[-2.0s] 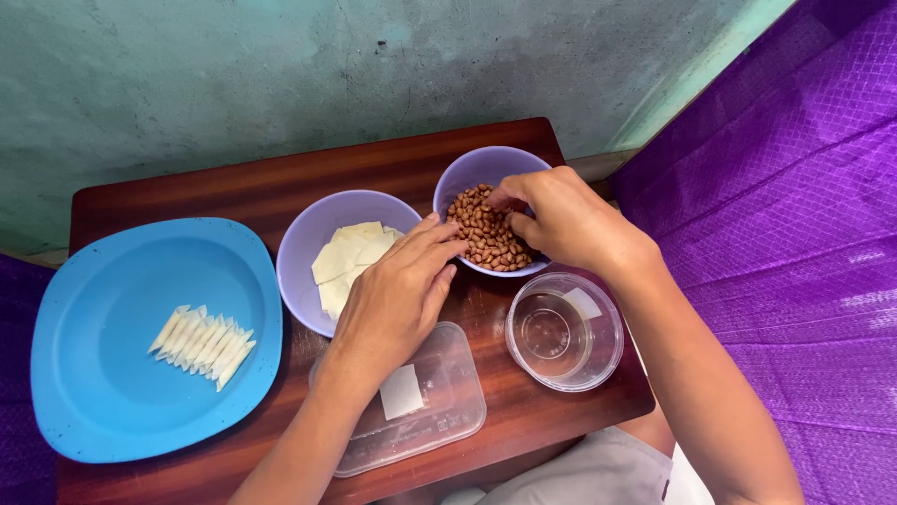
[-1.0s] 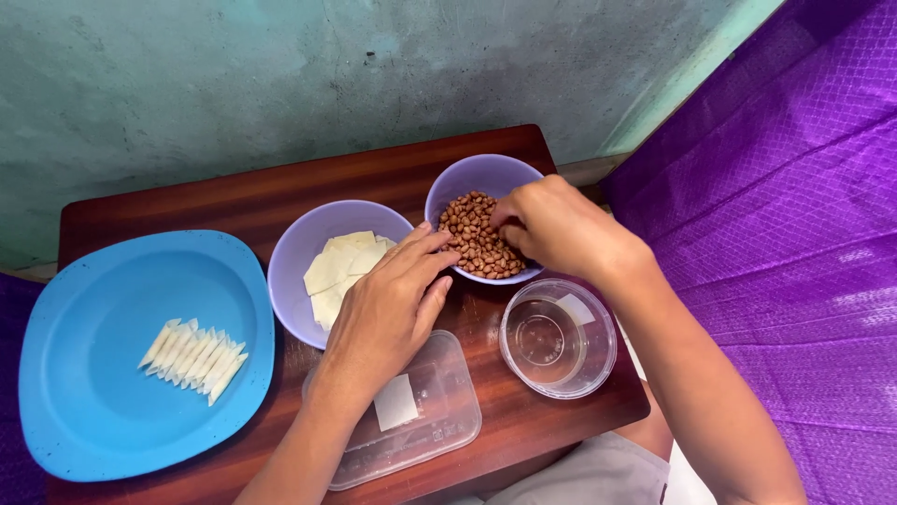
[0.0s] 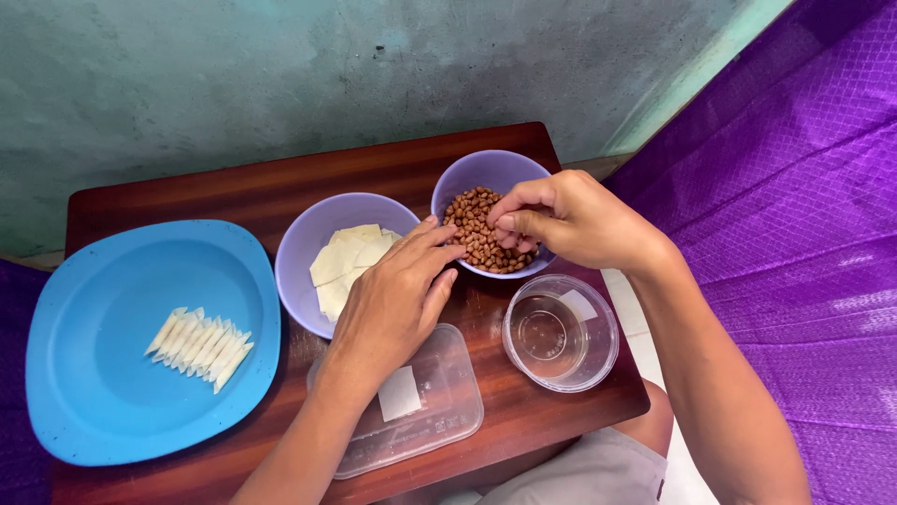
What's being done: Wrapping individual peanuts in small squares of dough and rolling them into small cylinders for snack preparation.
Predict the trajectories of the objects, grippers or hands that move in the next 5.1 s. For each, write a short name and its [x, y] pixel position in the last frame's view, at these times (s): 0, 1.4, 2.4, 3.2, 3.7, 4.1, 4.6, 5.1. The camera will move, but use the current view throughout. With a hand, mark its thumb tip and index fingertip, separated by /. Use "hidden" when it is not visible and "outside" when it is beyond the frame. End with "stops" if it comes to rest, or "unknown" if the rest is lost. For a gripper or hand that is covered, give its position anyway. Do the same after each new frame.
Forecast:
small dough square wrapper: [399, 394] [396, 368] [397, 374] [399, 359] [399, 371] stops
left hand: [449, 271]/[460, 253] [406, 408]/[399, 382] [401, 400]/[399, 391] [410, 397]/[407, 377] [398, 405]/[401, 398] stops
right hand: [503, 222]/[494, 231] [420, 385]/[408, 377] [416, 382]/[408, 381] [421, 374]/[412, 371] [409, 383]/[403, 382] [405, 389]/[401, 389] stops

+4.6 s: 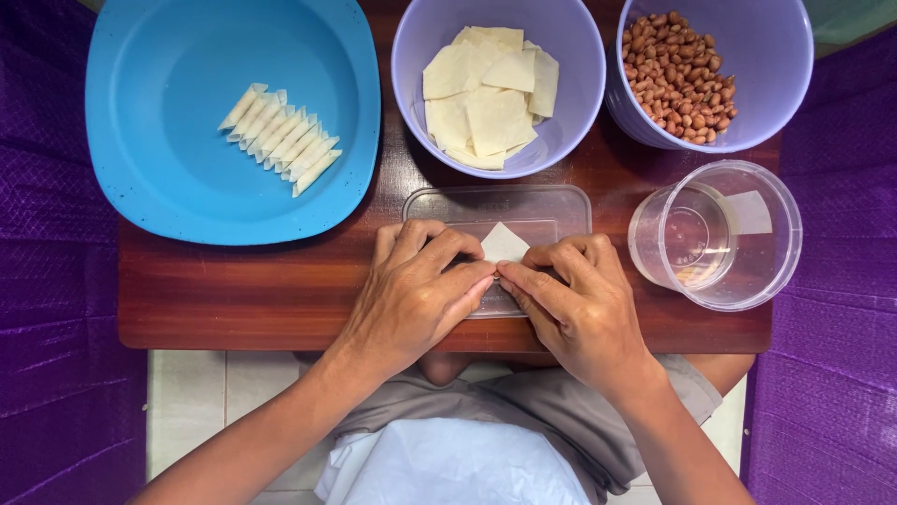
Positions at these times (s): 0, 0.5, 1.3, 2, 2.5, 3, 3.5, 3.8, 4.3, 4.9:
left hand: [488, 281]/[488, 275] [497, 281]/[489, 276] [494, 281]/[492, 275] [499, 273]/[491, 269] [498, 272]/[493, 266] [501, 270]/[496, 264] [499, 268]/[497, 260] [501, 268]/[496, 260] [503, 266]/[498, 258] [501, 264]/[500, 251]
right hand: [511, 274]/[501, 270] [509, 269]/[502, 268] [510, 273]/[506, 265] [511, 268]/[513, 266] [512, 262]/[513, 265] [513, 262]/[514, 262] [513, 261]/[517, 262] [514, 261]/[518, 262] [517, 257]/[515, 256] [515, 254]/[516, 249]

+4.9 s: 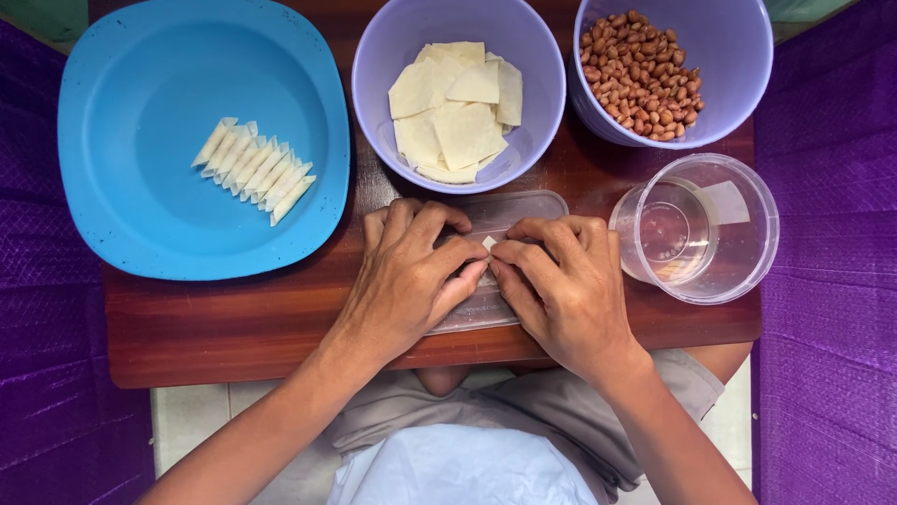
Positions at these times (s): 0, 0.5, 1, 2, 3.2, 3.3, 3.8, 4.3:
small dough square wrapper: [489, 245] [478, 254] [476, 259] [533, 301] [609, 300] [609, 299] [613, 302] [622, 310]
left hand: [483, 267]/[481, 255] [474, 268]/[473, 249] [475, 301]/[479, 274] [534, 314]/[539, 312] [607, 311]/[614, 313] [609, 310]/[614, 312] [612, 314]/[618, 313] [619, 324]/[626, 326]
right hand: [495, 256]/[496, 251] [496, 254]/[496, 251] [491, 275]/[495, 259] [689, 289]/[687, 266] [790, 281]/[717, 257] [782, 299]/[722, 279] [749, 339]/[705, 300] [706, 386]/[655, 317]

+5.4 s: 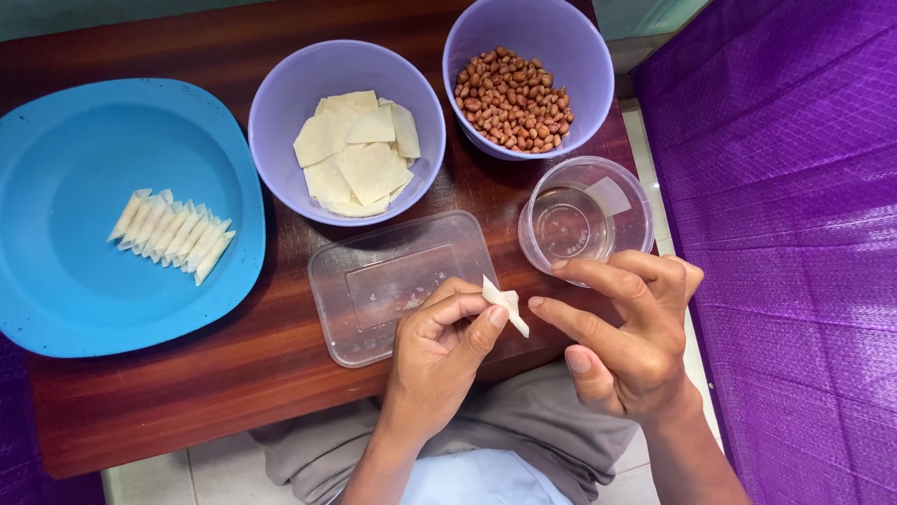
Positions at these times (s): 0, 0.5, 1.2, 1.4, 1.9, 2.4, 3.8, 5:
small dough square wrapper: [505, 304] [500, 303] [489, 303] [480, 305] [457, 320] [318, 360] [15, 222] hidden
left hand: [503, 319]/[512, 319] [498, 317]/[505, 315] [498, 318]/[499, 304] [493, 323]/[491, 309] [478, 344]/[468, 304] [334, 392]/[322, 317] [5, 253]/outside [12, 227]/outside
right hand: [562, 349]/[530, 306] [532, 326]/[547, 278] [514, 329]/[548, 279] [509, 332]/[543, 280] [490, 344]/[519, 265] [345, 370]/[321, 254] [55, 184]/outside [118, 87]/[124, 71]

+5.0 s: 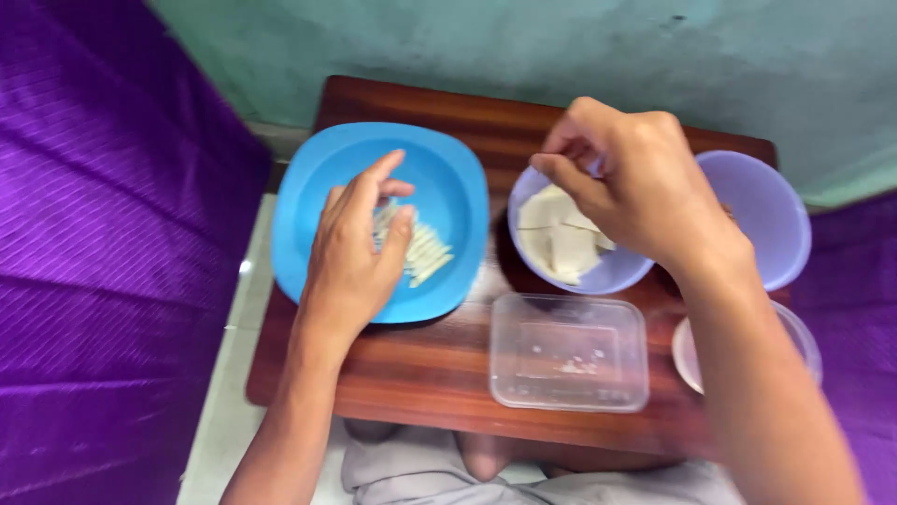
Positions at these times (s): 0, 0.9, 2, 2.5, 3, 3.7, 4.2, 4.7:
small dough square wrapper: hidden hidden [626, 218] [648, 210] [636, 245] [601, 349] [573, 358] [583, 367]
small dough square wrapper: hidden hidden [605, 205] [605, 224] [602, 245] [598, 273] stops
left hand: [406, 219]/[399, 156] [562, 248]/[564, 238] [603, 236]/[615, 224] [591, 236]/[605, 227] [616, 227]/[632, 190] [584, 339]/[594, 301] [565, 348]/[568, 323] [583, 384]/[583, 377]
right hand: [547, 166]/[558, 158] [699, 203]/[715, 165] [633, 229]/[665, 180] [677, 207]/[701, 176] [671, 221]/[682, 180] [619, 337]/[637, 294] [618, 358]/[629, 334] [606, 377]/[613, 353]

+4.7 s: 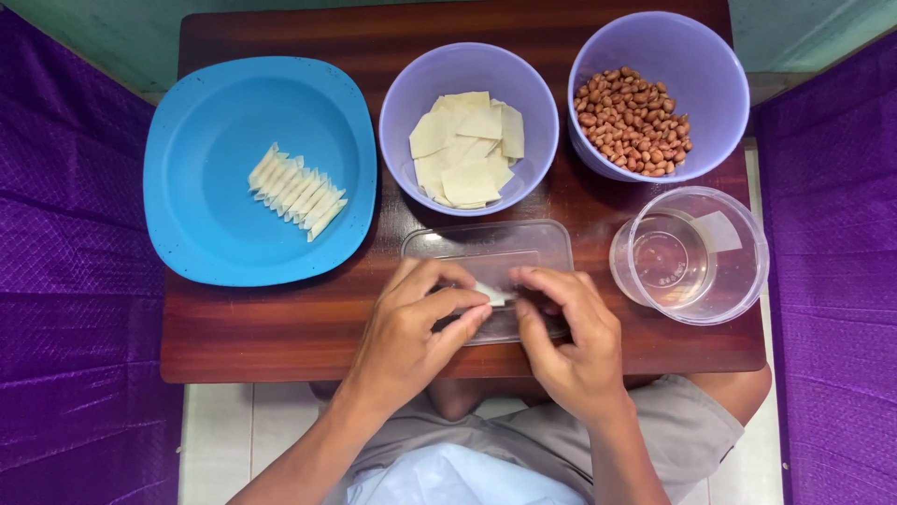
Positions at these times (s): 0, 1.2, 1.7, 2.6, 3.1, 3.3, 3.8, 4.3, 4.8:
small dough square wrapper: [489, 293] [473, 283] [484, 295] stops
purple bowl of dough squares: [468, 129] [468, 129] [468, 129] [468, 129] [468, 129] [468, 129] [467, 121] [465, 95] [465, 95]
blue plastic plate: [261, 171] [261, 171] [261, 171] [261, 171] [261, 171] [261, 171] [261, 171] [255, 177] [256, 126]
left hand: [488, 313]/[489, 305] [469, 295]/[473, 257] [496, 350]/[488, 268] [507, 353]/[502, 262] [462, 330]/[460, 265] [467, 335]/[454, 266] [434, 214]/[437, 180] [362, 267]/[339, 213] [346, 220]/[338, 170]
right hand: [518, 300]/[517, 273] [497, 301]/[495, 253] [533, 295]/[541, 263] [532, 295]/[532, 264] [498, 311]/[489, 283] [503, 311]/[494, 282] [506, 203]/[499, 195] [596, 199]/[608, 159] [627, 174]/[615, 151]

